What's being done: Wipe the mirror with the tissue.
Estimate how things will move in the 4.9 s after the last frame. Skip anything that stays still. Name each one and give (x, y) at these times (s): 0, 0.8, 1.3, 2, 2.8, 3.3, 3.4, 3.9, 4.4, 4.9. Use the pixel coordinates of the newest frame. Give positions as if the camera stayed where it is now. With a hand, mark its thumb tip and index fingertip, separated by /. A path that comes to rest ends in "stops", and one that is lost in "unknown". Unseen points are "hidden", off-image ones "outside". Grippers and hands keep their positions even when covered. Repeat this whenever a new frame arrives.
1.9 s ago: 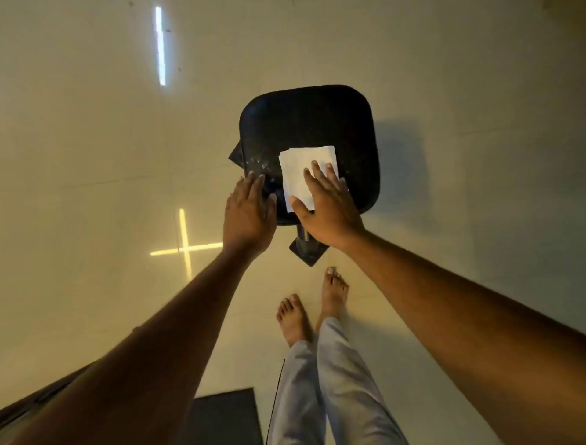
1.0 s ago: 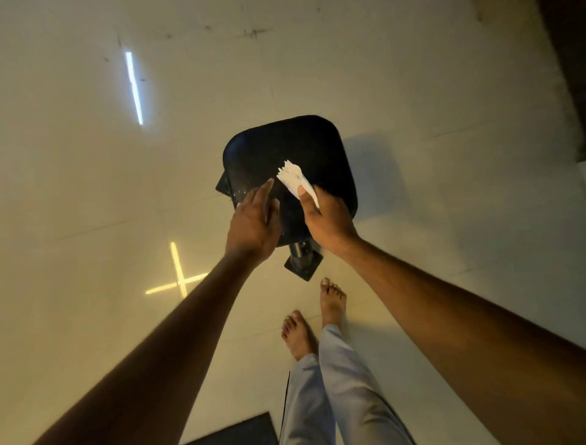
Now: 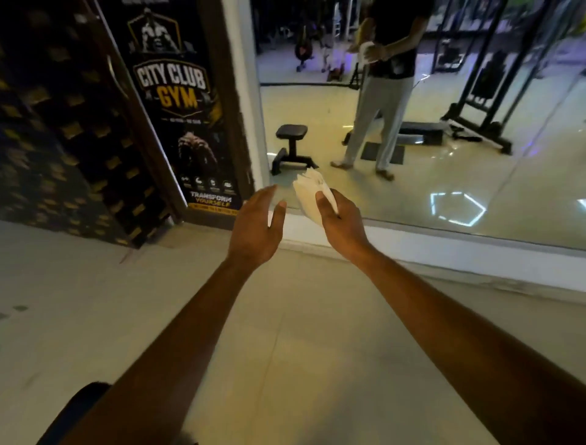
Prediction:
white folded tissue: (313, 194) outside outside outside outside outside outside outside outside outside
left hand: (283, 201)/(276, 187) outside outside outside outside outside outside outside outside outside
right hand: (319, 193)/(320, 186) outside outside outside outside outside outside outside outside outside

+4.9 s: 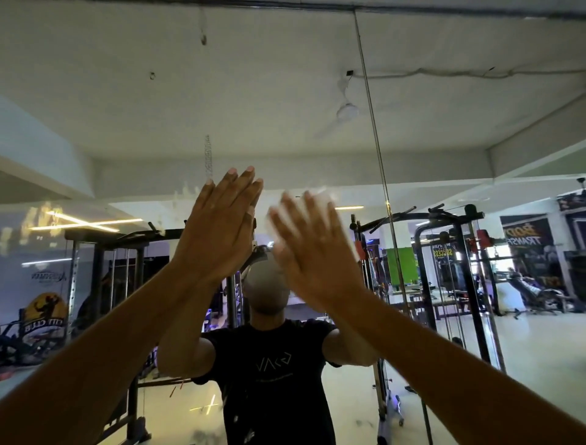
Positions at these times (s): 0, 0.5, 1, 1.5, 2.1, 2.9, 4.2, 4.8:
white folded tissue: (307, 228) (324, 230) (350, 204) (296, 247) (319, 224) (336, 216) (316, 222) (305, 248)
left hand: (249, 205)/(259, 171) (265, 211)/(270, 178) (261, 209)/(271, 177) (247, 209)/(254, 176) (241, 212)/(252, 178) (250, 215)/(263, 182) (238, 207)/(243, 173) (232, 214)/(239, 181)
right hand: (278, 240)/(275, 202) (307, 245)/(302, 208) (325, 195)/(330, 161) (275, 269)/(260, 233) (296, 232)/(292, 196) (313, 212)/(315, 177) (288, 214)/(303, 178) (284, 241)/(289, 204)

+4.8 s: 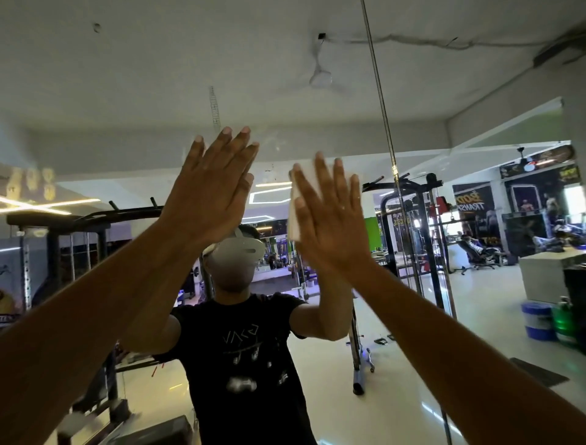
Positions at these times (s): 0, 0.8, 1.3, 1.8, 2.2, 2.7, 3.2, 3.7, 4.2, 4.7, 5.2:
white folded tissue: (322, 204) (330, 215) (321, 221) (337, 180) (330, 154) (272, 170) (232, 174) (210, 167) (185, 233) (256, 179) (209, 242)
left hand: (248, 172)/(253, 137) (253, 188)/(257, 151) (253, 190)/(257, 152) (262, 173)/(261, 134) (250, 168)/(248, 130) (200, 161)/(199, 123) (138, 168)/(144, 130) (104, 172)/(116, 136) (112, 180)/(123, 140) (151, 203)/(159, 161) (148, 201)/(154, 160)
right hand: (302, 198)/(304, 161) (307, 217)/(329, 176) (288, 242)/(314, 194) (306, 194)/(320, 143) (298, 165)/(312, 117) (236, 178)/(239, 128) (204, 184)/(196, 139) (164, 165)/(174, 120) (165, 257)/(143, 213) (224, 181)/(227, 140) (184, 271)/(167, 227)

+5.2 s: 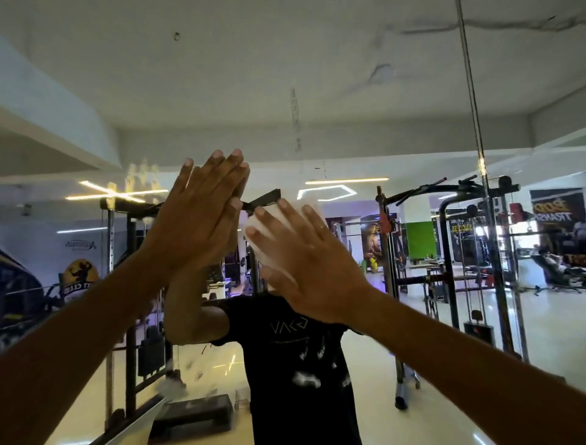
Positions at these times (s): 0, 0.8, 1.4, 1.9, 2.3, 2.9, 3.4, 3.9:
white folded tissue: (287, 239) (242, 232) (203, 203) (141, 224) (152, 187) (118, 230) (146, 237) (136, 272)
left hand: (236, 197)/(241, 159) (177, 193)/(190, 155) (118, 194)/(128, 154) (75, 190)/(89, 150) (48, 191)/(64, 151) (43, 197)/(59, 157) (53, 216)/(69, 174) (79, 207)/(94, 168)
right hand: (264, 264)/(250, 222) (220, 246)/(214, 200) (163, 207)/(176, 160) (118, 240)/(110, 196) (121, 188)/(127, 145) (99, 238)/(97, 197) (116, 237)/(133, 194) (117, 290)/(110, 245)

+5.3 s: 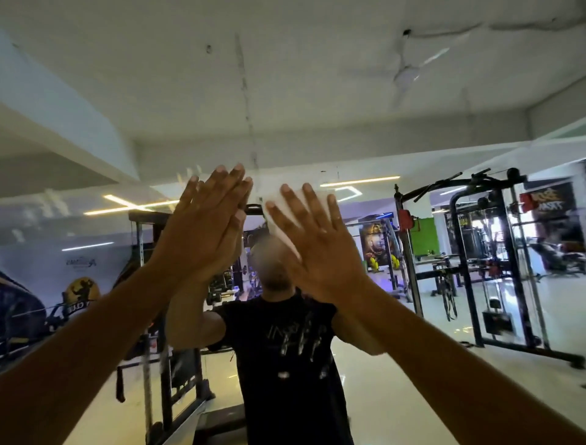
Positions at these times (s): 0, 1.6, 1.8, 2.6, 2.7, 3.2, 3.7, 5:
white folded tissue: (302, 228) hidden (222, 178) (205, 182) (152, 245) (177, 249) (228, 185) (26, 254)
left hand: (239, 210)/(243, 176) (118, 207)/(130, 170) (111, 208)/(126, 173) (107, 210)/(117, 172) (106, 210)/(117, 173) (113, 210)/(121, 171) (115, 220)/(127, 183) outside

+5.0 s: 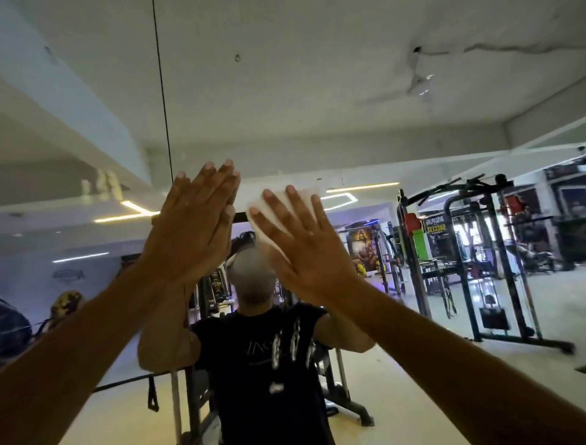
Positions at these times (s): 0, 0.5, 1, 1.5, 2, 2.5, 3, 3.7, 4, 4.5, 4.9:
white folded tissue: (289, 227) (297, 195) (310, 180) (264, 263) (320, 231) (317, 165) (253, 202) (232, 191) (207, 204) (145, 199) (88, 204)
left hand: (229, 205)/(233, 170) (209, 202)/(220, 165) (206, 203)/(218, 166) (215, 213)/(225, 175) (241, 218)/(247, 181) (204, 206)/(209, 170) (168, 216)/(177, 178) (147, 217)/(156, 180) (112, 215)/(120, 176) (19, 217)/(39, 177) (9, 213)/(26, 172)
right hand: (264, 241)/(257, 200) (274, 198)/(273, 159) (278, 179)/(290, 142) (241, 287)/(228, 244) (303, 238)/(300, 197) (287, 163)/(303, 127) (220, 209)/(224, 165) (198, 197)/(209, 156) (173, 206)/(177, 167) (106, 188)/(126, 144) (47, 195)/(62, 149)

